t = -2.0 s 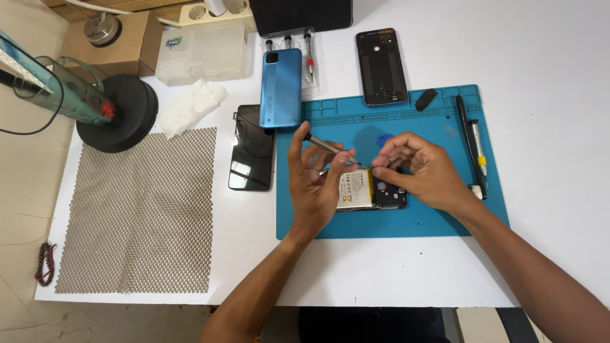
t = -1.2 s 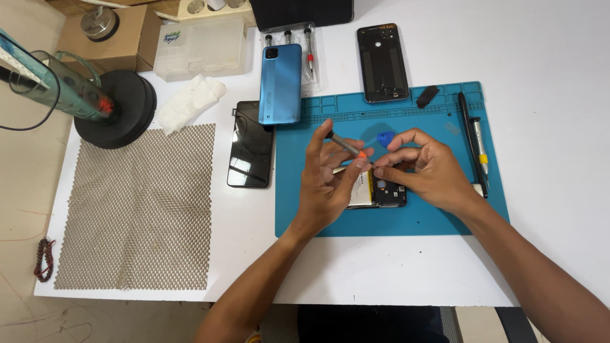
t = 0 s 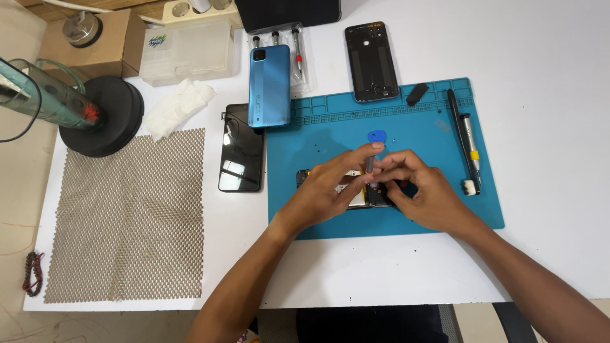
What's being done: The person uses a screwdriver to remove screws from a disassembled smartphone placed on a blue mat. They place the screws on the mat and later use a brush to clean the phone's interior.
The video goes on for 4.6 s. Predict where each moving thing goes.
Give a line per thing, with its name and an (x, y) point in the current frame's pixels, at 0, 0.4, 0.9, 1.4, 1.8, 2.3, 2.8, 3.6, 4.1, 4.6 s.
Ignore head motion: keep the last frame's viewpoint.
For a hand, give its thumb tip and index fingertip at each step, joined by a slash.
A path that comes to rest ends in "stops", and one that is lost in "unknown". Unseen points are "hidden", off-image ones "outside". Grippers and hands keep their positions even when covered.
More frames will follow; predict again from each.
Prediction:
silver precision screwdriver with orange band: (370, 167) (372, 171) (369, 167) (370, 170) (360, 156) (347, 146) (344, 146) (362, 155) (394, 177) (398, 186)
left hand: (374, 183)/(381, 146) (371, 187)/(382, 155) (374, 183)/(378, 149) (375, 191)/(380, 150) (370, 174)/(359, 127) (358, 160)/(322, 113) (356, 160)/(315, 116) (369, 172)/(350, 127) (395, 196)/(400, 155) (398, 206)/(408, 168)
right hand: (389, 188)/(383, 166) (380, 184)/(380, 145) (370, 188)/(367, 138) (399, 151)/(402, 140) (395, 147)/(401, 144) (398, 159)/(401, 148) (384, 170)/(385, 154) (381, 177)/(383, 152) (411, 199)/(389, 155) (415, 211)/(386, 161)

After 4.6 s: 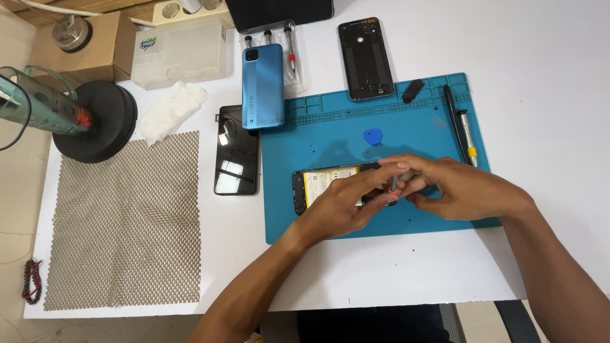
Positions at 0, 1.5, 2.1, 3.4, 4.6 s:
silver precision screwdriver with orange band: (394, 184) hidden hidden (345, 143) (377, 158)
left hand: (395, 205)/(404, 166) (406, 206)/(419, 177) (404, 214)/(422, 184) (353, 154)/(317, 111) (381, 174)/(380, 135)
right hand: (413, 208)/(382, 158) (394, 212)/(378, 157) (385, 143)/(386, 134) (380, 174)/(381, 153) (395, 178)/(390, 153)

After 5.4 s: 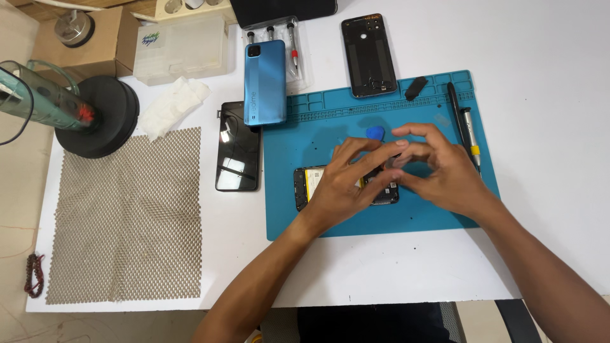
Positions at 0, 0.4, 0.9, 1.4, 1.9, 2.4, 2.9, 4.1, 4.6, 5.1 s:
silver precision screwdriver with orange band: (390, 164) (387, 155) (390, 166) (391, 159) (394, 161) (397, 169) (393, 159) (325, 135) (319, 137) (319, 137)
opened smartphone with exposed battery: (347, 187) (347, 187) (347, 187) (347, 187) (347, 187) (347, 187) (347, 187) (350, 182) (361, 169) (368, 176)
left hand: (400, 177)/(404, 144) (396, 168)/(396, 133) (394, 177)/(403, 147) (396, 173)/(402, 137) (400, 174)/(405, 140) (404, 186)/(407, 150) (396, 174)/(402, 143) (325, 141)/(314, 105) (361, 166)/(355, 150) (370, 161)/(368, 160)
right hand: (394, 178)/(395, 135) (384, 181)/(389, 126) (407, 159)/(404, 116) (401, 156)/(398, 129) (395, 158)/(393, 132) (393, 164)/(393, 132) (395, 160)/(393, 131) (389, 206)/(378, 130) (402, 180)/(403, 109) (389, 162)/(384, 157)

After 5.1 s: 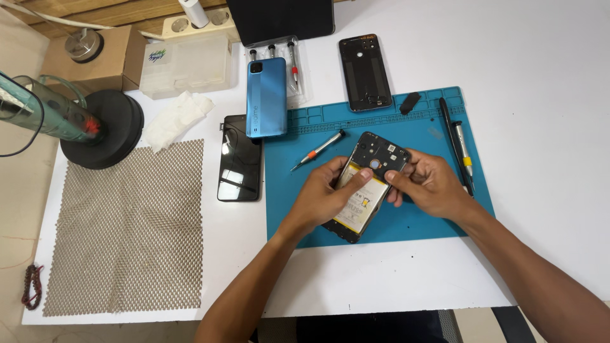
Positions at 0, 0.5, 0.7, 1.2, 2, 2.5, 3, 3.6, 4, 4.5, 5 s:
silver precision screwdriver with orange band: (318, 150) (318, 150) (318, 150) (318, 150) (318, 150) (318, 150) (323, 153) (328, 135) (320, 137) (293, 156) (277, 170)
opened smartphone with exposed battery: (367, 188) (363, 194) (363, 195) (344, 179) (357, 195) (360, 198) stops
black phone back cover: (365, 72) (365, 72) (365, 72) (365, 72) (365, 75) (386, 106) (382, 126) stops
left hand: (369, 173)/(366, 173) (371, 175)/(363, 175) (371, 177)/(364, 177) (352, 182)/(342, 148) (354, 210)/(375, 168) (361, 210)/(369, 168) (328, 163)/(323, 147) (329, 144)/(333, 138) (328, 142)/(327, 130) (304, 159)/(276, 117) (292, 173)/(259, 138)
right hand: (387, 175)/(382, 170) (380, 182)/(374, 170) (380, 180)/(373, 170) (391, 150)/(388, 143) (384, 112)/(386, 107) (405, 152)/(407, 144) (406, 165)/(403, 155) (391, 124)/(390, 117) (396, 154)/(398, 150) (346, 179)/(350, 173) (322, 202)/(320, 185)

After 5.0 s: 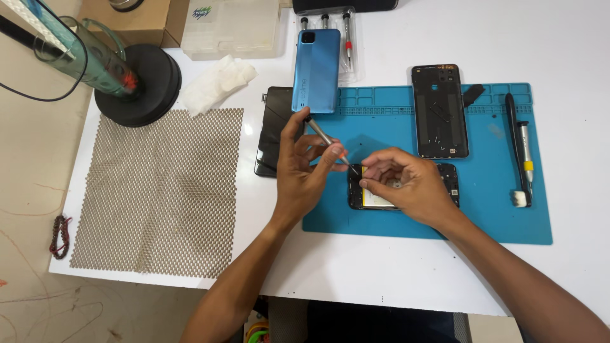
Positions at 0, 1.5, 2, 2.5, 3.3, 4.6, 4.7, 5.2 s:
silver precision screwdriver with orange band: (332, 145) (345, 145) (342, 146) (335, 147) (332, 149) (326, 145) (325, 145) (316, 143)
left hand: (338, 151)/(306, 109) (351, 170)/(333, 129) (350, 173)/(335, 131) (347, 174)/(343, 133) (344, 175)/(343, 137) (339, 169)/(328, 128) (337, 165)/(324, 125) (329, 156)/(305, 116)
right hand: (363, 185)/(363, 167) (362, 183)/(371, 154) (360, 183)/(370, 154) (357, 187)/(363, 155) (365, 187)/(364, 158) (351, 188)/(350, 172) (347, 191)/(348, 173) (344, 183)/(353, 183)

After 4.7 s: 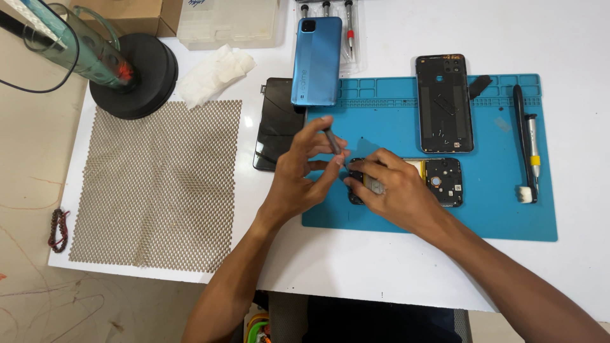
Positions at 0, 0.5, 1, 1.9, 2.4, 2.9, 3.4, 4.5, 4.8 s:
silver precision screwdriver with orange band: (335, 148) (325, 141) (319, 135) (333, 143) (341, 148) (345, 153) (343, 152) (353, 163) (352, 160)
left hand: (341, 159)/(327, 117) (332, 150)/(307, 109) (327, 147)/(289, 102) (343, 158)/(309, 113) (347, 164)/(325, 118) (349, 169)/(345, 128) (347, 169)/(340, 126) (358, 182)/(359, 145) (355, 174)/(358, 138)
right hand: (349, 186)/(351, 168) (347, 178)/(356, 177) (364, 171)/(362, 165) (366, 175)/(372, 149) (360, 180)/(371, 153) (365, 179)/(367, 157) (365, 180)/(369, 157) (367, 172)/(372, 151) (421, 132)/(426, 118)

